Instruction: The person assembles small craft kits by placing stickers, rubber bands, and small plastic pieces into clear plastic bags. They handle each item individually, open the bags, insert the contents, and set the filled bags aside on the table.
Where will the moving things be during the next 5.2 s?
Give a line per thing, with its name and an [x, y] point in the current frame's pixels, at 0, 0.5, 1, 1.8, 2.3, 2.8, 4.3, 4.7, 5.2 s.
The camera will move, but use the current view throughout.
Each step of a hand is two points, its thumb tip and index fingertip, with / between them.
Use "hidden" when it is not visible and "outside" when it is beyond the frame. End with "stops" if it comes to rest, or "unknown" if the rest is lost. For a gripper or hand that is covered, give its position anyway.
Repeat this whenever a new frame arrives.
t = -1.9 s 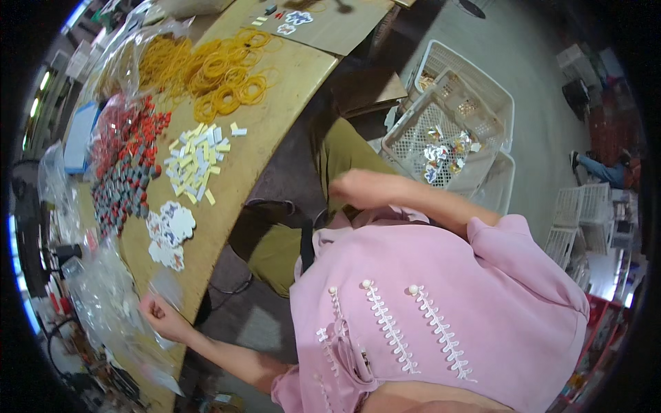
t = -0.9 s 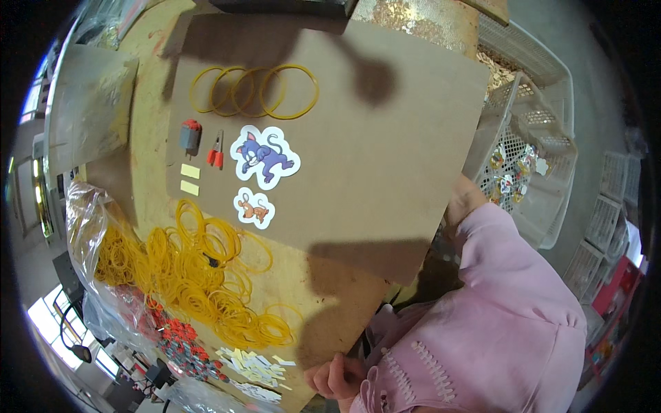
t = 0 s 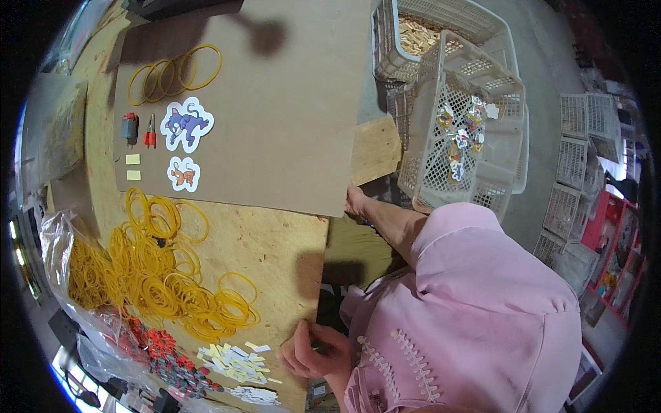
small clear zip bag: hidden hidden hidden hidden hidden hidden hidden [277, 408] [310, 412]
left hand: [307, 324]/[299, 323] [306, 330]/[303, 325] [313, 330]/[305, 326] [299, 298]/[295, 300] [292, 286]/[287, 286] [283, 285]/[278, 289] [272, 408]/[274, 409] [273, 402]/[275, 400] [330, 407]/outside
right hand: [342, 180]/[332, 190] [366, 118]/[376, 113] [330, 145]/[343, 125] [321, 185]/[321, 182] [344, 151]/[340, 150] [340, 154]/[337, 152] [351, 237]/[338, 239] [347, 356]/[340, 364] outside/[336, 407]

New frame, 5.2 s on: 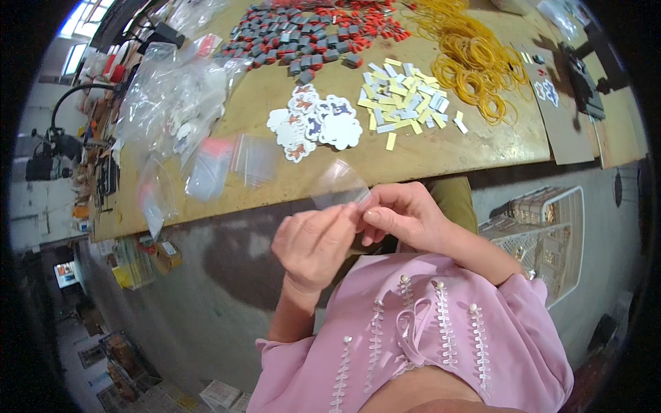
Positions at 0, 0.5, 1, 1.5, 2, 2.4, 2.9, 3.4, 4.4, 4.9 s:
small clear zip bag: [339, 186] [395, 201] [392, 199] [394, 219] [398, 214] [396, 205] [390, 212] [392, 210] [386, 218] [379, 214]
purple cat sticker: [340, 130] [340, 130] [340, 130] [340, 130] [340, 135] [337, 140] [395, 214] [395, 206] [386, 216] [379, 215]
left hand: [348, 215]/[350, 207] [401, 222]/[395, 210] [388, 208]/[389, 210] [386, 241]/[388, 234] [339, 138]/[334, 128] [322, 146]/[316, 139] [375, 220]/[380, 214] [371, 220]/[374, 215] [371, 233]/[370, 224] [372, 227]/[365, 218]
right hand: [362, 211]/[357, 223] [402, 209]/[402, 220] [405, 203]/[413, 223] [416, 242]/[405, 231] [418, 237]/[406, 223] [414, 224]/[408, 209] [400, 235]/[394, 224] [406, 224]/[393, 219] [401, 234]/[391, 225] [401, 234]/[399, 224]

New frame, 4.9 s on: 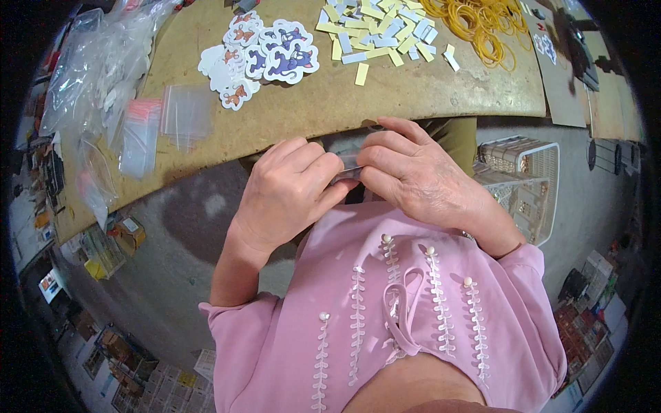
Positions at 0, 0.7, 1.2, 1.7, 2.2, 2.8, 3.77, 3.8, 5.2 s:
small clear zip bag: [348, 167] [366, 168] [359, 163] [361, 174] [361, 165] [370, 159] [388, 152] [388, 152] [386, 141]
purple cat sticker: [349, 169] [368, 167] [364, 171] [359, 175] hidden hidden hidden hidden hidden
brown mouse sticker: [236, 94] [236, 94] [236, 94] [238, 94] [347, 150] [377, 156] hidden hidden hidden
yellow adhesive strip: [362, 73] [362, 73] [362, 73] [362, 73] [362, 73] [362, 73] [351, 72] [352, 73] [338, 88]
pair of yellow adhesive strips: hidden hidden hidden hidden hidden hidden [368, 64] [368, 64] [383, 142]
left hand: [340, 183]/[331, 174] [346, 182]/[353, 166] [346, 186]/[346, 173] [237, 107]/[223, 87] [319, 160]/[317, 152] [354, 190]/[368, 166] [341, 76]/[339, 66] [341, 77]/[340, 67] [268, 24]/[262, 16]
right hand: [377, 191]/[374, 179] [382, 192]/[375, 176] [380, 197]/[371, 182] [388, 191]/[375, 178] [381, 186]/[370, 167] [389, 188]/[383, 167] [407, 181]/[407, 163] [408, 180]/[408, 163] [412, 166]/[409, 152]

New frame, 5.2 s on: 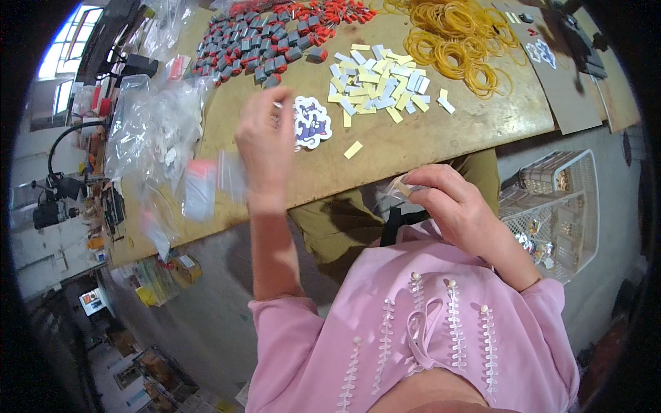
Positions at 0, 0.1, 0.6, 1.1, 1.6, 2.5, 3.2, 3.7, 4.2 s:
small clear zip bag: [398, 190] [397, 191] [398, 184] [410, 200] [422, 192] [434, 174] [440, 177] [439, 178] [430, 183]
gray motor with red cap: [272, 82] [268, 84] [384, 153] [421, 199] [426, 188] [439, 171] [455, 176] [454, 176] hidden
small red plastic pieces: hidden hidden hidden hidden [328, 24] [437, 169] hidden hidden hidden
bunch of yellow rubber bands: hidden hidden hidden hidden hidden hidden [464, 77] [457, 67] [436, 99]
left hand: [291, 101]/[285, 95] [272, 84]/[264, 77] [384, 167]/[373, 136] [343, 111]/[342, 101] [327, 32]/[319, 29] [413, 141]/[419, 127] [452, 80]/[462, 74] [460, 53]/[454, 45] [429, 97]/[432, 89]
right hand: [424, 208]/[417, 197] [424, 210]/[416, 198] [423, 204]/[417, 190] [434, 225]/[431, 209] [435, 221]/[436, 203] [444, 196]/[443, 183] [450, 204]/[452, 192] [452, 202]/[452, 188] [438, 227]/[445, 194]

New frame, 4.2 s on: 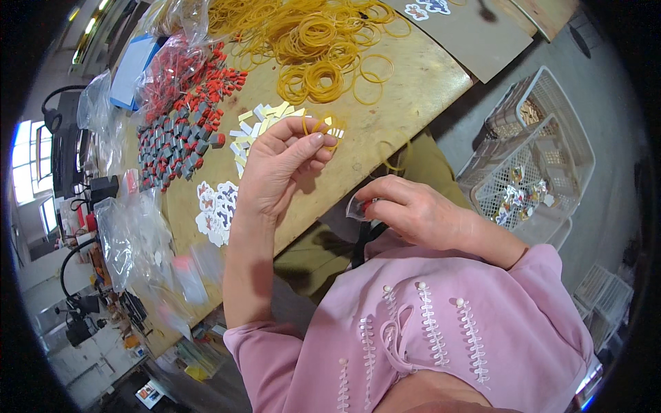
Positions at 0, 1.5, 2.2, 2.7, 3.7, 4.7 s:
small clear zip bag: [358, 209] [354, 227] [354, 226] [354, 225] [371, 202] [377, 247]
bunch of yellow rubber bands: [323, 132] [317, 128] [310, 133] [312, 134] [358, 177] [370, 261]
left hand: [314, 135]/[317, 123] [301, 119]/[304, 114] [307, 123]/[286, 103] [310, 129]/[299, 96] [348, 171]/[361, 143] [446, 177]/[442, 172]
right hand: [386, 243]/[374, 215] [378, 245]/[367, 233] [377, 245]/[368, 233] [376, 245]/[367, 232] [377, 198]/[381, 188] [392, 275]/[388, 266]

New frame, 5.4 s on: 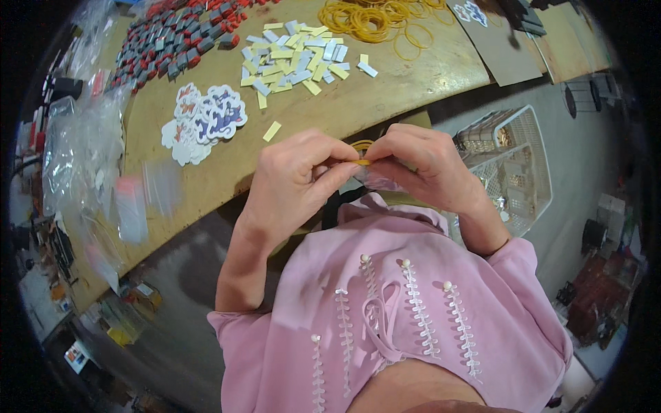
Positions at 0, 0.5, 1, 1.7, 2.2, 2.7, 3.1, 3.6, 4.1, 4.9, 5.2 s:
small clear zip bag: [378, 180] [364, 150] [345, 191] [338, 191] [341, 192] [349, 194] [337, 187] [334, 182] [360, 154] [346, 167] [348, 166]
gray motor with red cap: hidden [363, 151] hidden hidden hidden hidden [311, 196] [311, 185] [339, 164] hidden hidden
bunch of yellow rubber bands: [362, 153] [275, 124] [372, 154] [344, 191] [340, 185] [338, 183] [336, 181] [345, 194] [373, 152] [345, 169] [350, 166]
left hand: [347, 166]/[350, 152] [258, 144]/[259, 133] [356, 185]/[351, 177] [330, 218]/[332, 197] [332, 211]/[334, 197] [337, 208]/[339, 186] [345, 187]/[325, 146] [329, 170]/[297, 161] [334, 184]/[319, 157] [322, 167]/[324, 161] [325, 165]/[325, 159]
right hand: [373, 170]/[370, 156] [386, 164]/[378, 153] [369, 201]/[358, 188] [360, 214]/[352, 200] [359, 210]/[347, 194] [360, 207]/[354, 196] [369, 216]/[363, 215] [374, 220]/[374, 212] [402, 150]/[395, 146] [368, 150]/[364, 139] [371, 147]/[365, 143]

